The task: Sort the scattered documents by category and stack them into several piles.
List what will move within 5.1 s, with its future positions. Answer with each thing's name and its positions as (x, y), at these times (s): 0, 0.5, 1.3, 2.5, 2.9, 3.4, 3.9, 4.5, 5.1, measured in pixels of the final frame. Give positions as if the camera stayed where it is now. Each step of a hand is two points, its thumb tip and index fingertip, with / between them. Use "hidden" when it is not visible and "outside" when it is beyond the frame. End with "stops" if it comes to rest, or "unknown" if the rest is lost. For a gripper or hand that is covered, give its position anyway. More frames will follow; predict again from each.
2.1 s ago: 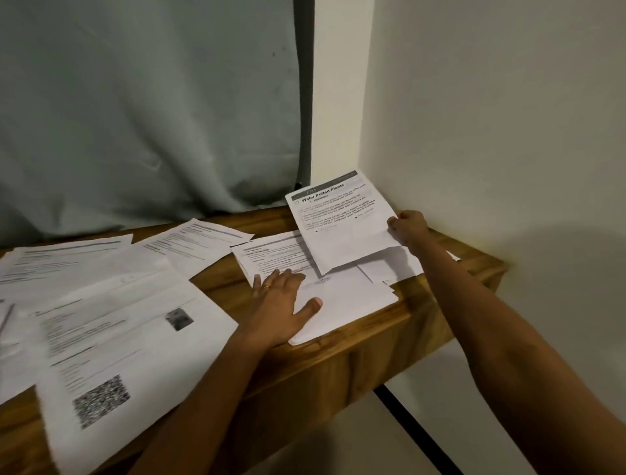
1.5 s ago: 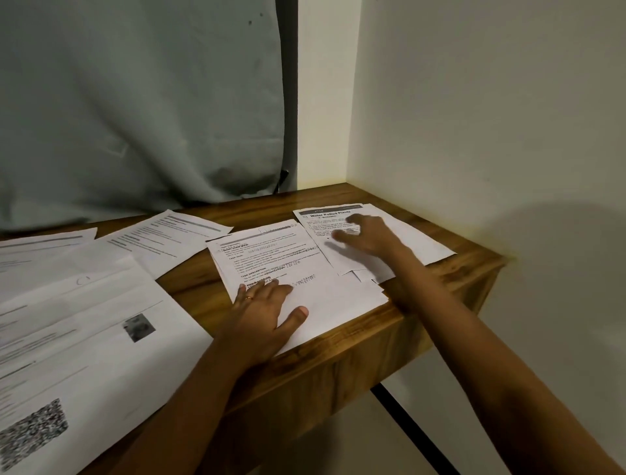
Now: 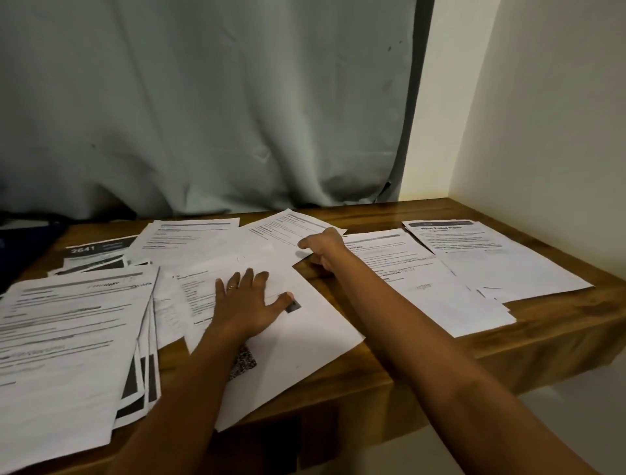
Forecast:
sheet with QR code and small photo: (259, 328) (259, 328) (271, 332) (280, 299) (293, 294) (277, 287) (281, 278) (277, 288) (276, 297)
printed text sheet with red heading: (184, 253) (184, 253) (184, 253) (184, 253) (184, 253) (197, 265) (209, 268) (215, 283) (218, 291)
left hand: (288, 291)/(265, 267) (288, 290)/(266, 266) (280, 281)/(229, 253) (245, 269)/(203, 262) (256, 268)/(227, 260) (202, 285)/(169, 276) (218, 275)/(201, 273) (224, 278)/(207, 262) (213, 281)/(197, 260)
right hand: (301, 243)/(317, 237) (283, 239)/(323, 227) (322, 247)/(324, 251) (322, 263)/(327, 264) (330, 254)/(332, 252) (318, 256)/(317, 254) (328, 260)/(326, 256) (322, 269)/(321, 261) (314, 268)/(316, 259)

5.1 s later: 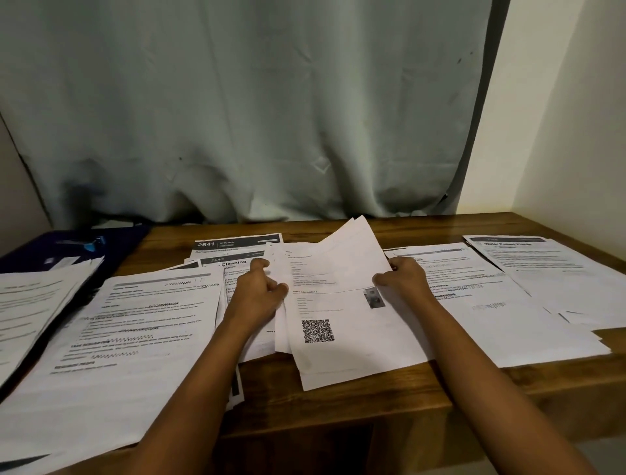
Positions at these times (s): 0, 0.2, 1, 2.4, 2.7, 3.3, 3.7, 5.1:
sheet with QR code and small photo: (347, 304) (350, 317) (336, 302) (350, 287) (342, 295) (329, 298) (340, 298) (381, 282)
Mirror Cleaning sheet: (240, 279) (240, 279) (240, 279) (258, 299) (266, 297) (265, 299) (270, 301) (290, 302)
left hand: (283, 284)/(268, 264) (280, 283)/(268, 267) (282, 275)/(268, 266) (290, 275)/(265, 263) (303, 271)/(280, 265) (274, 255)/(251, 249) (275, 273)/(254, 267) (279, 286)/(245, 271)
right hand: (378, 278)/(379, 269) (378, 287)/(384, 282) (374, 279)/(386, 278) (392, 265)/(404, 268) (379, 277)/(395, 274) (365, 284)/(376, 270) (379, 285)/(386, 270) (421, 268)/(426, 257)

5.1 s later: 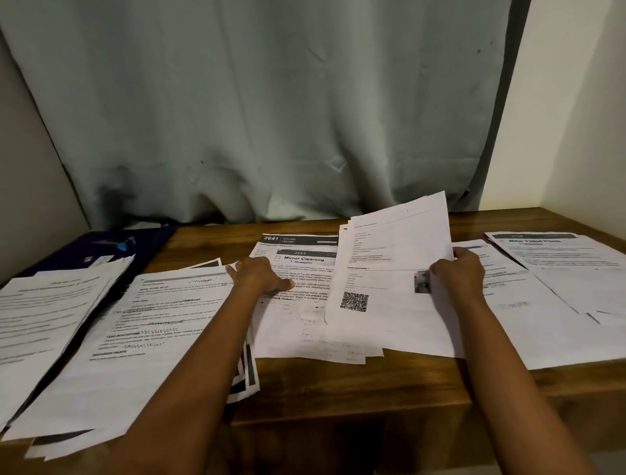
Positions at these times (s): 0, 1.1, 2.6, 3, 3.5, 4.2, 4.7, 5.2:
sheet with QR code and small photo: (393, 279) (366, 288) (359, 306) stops
2641 Kitchen sheet with dark bands: (293, 244) (293, 244) (296, 235) (298, 235) (291, 196) (257, 109) (206, 29) (224, 107)
sheet with QR code and wide photo: hidden hidden (275, 295) (276, 295) (282, 260) (276, 179) (243, 128) (278, 201)
left hand: (294, 283)/(262, 269) (310, 258)/(303, 262) (276, 270)/(265, 264) (279, 269)/(265, 264) (271, 239)/(259, 232) (238, 148)/(229, 146) (189, 99)/(174, 93) (219, 171)/(216, 165)
right hand: (437, 266)/(443, 254) (408, 274)/(407, 265) (338, 248)/(347, 247) (331, 248)/(342, 246) (331, 212)/(334, 202) (327, 152)/(339, 138) (301, 167)/(300, 153) (330, 195)/(339, 193)

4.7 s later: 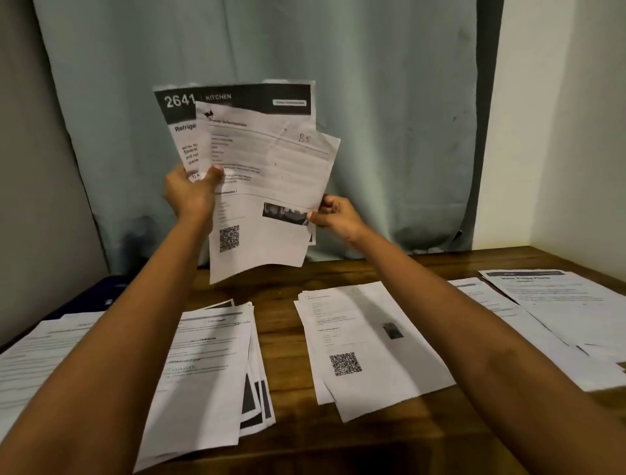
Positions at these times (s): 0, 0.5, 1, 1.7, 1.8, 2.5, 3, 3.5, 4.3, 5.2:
2641 Kitchen sheet with dark bands: (240, 122) (249, 173) (290, 277) (291, 355) (306, 343) (310, 342) (318, 334) (314, 338) (244, 301) (337, 282)
sheet with QR code and wide photo: (264, 191) (292, 247) (328, 330) (374, 306) (406, 296) (509, 338) stops
left hand: (219, 167)/(207, 163) (238, 222)/(236, 217) (283, 309)/(263, 292) (318, 309)/(313, 294) (342, 308)/(333, 292) (414, 350)/(403, 339) (346, 356)/(320, 331) (337, 357)/(316, 339) (202, 354)/(180, 337) (302, 341)/(274, 311)
right hand: (309, 217)/(308, 205) (335, 240)/(342, 239) (372, 305)/(383, 308) (415, 284)/(419, 287) (450, 276)/(460, 281) (515, 300)/(524, 285) (359, 342)/(371, 324) (361, 328)/(369, 317) (292, 312)/(299, 307) (383, 298)/(380, 290)

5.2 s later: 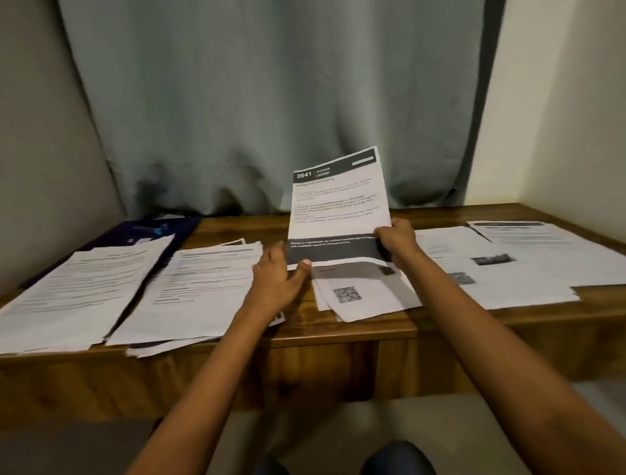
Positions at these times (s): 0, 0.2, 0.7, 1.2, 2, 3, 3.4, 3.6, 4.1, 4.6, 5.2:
sheet with QR code and small photo: (364, 289) (364, 289) (364, 289) (364, 289) (364, 289) (364, 289) (353, 266) (350, 268) (364, 270) stops
2641 Kitchen sheet with dark bands: (338, 213) (381, 210) (469, 220) (540, 205) (571, 244) (555, 246) (555, 246) (555, 246) (555, 246) (555, 246) hidden
paper stack with gray-header top sheet: (196, 294) (196, 294) (196, 294) (196, 294) (196, 294) (196, 294) (196, 294) (196, 294) (206, 291) (203, 295) (248, 284)
left hand: (308, 258)/(283, 237) (358, 255)/(325, 223) (460, 271)/(433, 239) (510, 287)/(476, 255) (508, 302)/(480, 275) (442, 283)/(408, 252) (382, 304)/(351, 262) (377, 303)/(350, 266) (239, 297)/(197, 271) (211, 324)/(176, 303) (98, 301)/(57, 293)
right hand: (377, 232)/(375, 226) (421, 229)/(421, 227) (504, 244)/(511, 245) (584, 234)/(586, 235) (525, 260)/(515, 249) (422, 257)/(421, 248) (396, 272)/(405, 272) (395, 276)/(405, 265) (276, 274)/(283, 275) (243, 289)/(246, 281) (261, 259)/(274, 239)

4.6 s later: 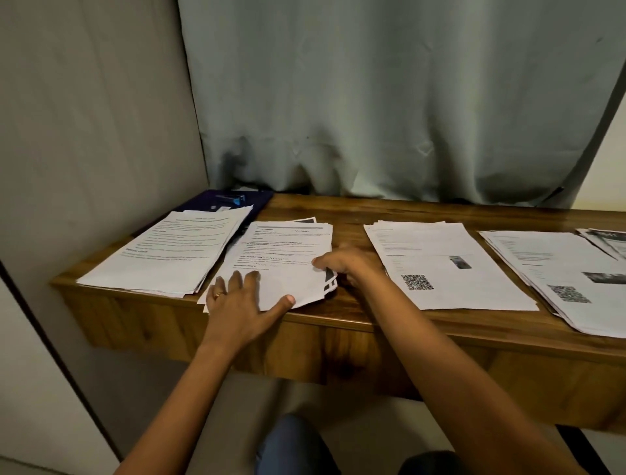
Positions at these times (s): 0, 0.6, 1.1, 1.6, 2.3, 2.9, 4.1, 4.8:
paper stack with gray-header top sheet: (276, 266) (318, 263) stops
paper stack with plain text top sheet: (168, 250) (173, 247) (181, 249) (186, 262) (203, 272) (184, 278) (176, 277) (177, 273)
printed sheet with handwritten notes: hidden hidden hidden hidden hidden (237, 260) (236, 254) (253, 140)
left hand: (288, 295)/(255, 270) (194, 256)/(162, 245) (146, 257)/(105, 257) (133, 278)/(106, 272) (217, 262)/(204, 241) (192, 265)/(181, 242) (212, 263)/(202, 242) (194, 242)/(183, 242)
right hand: (319, 266)/(321, 259) (337, 239)/(352, 220) (206, 240)/(222, 233) (225, 267)/(239, 237) (221, 247)/(239, 240) (229, 249)/(243, 235) (236, 235)/(241, 237) (289, 121)/(288, 122)

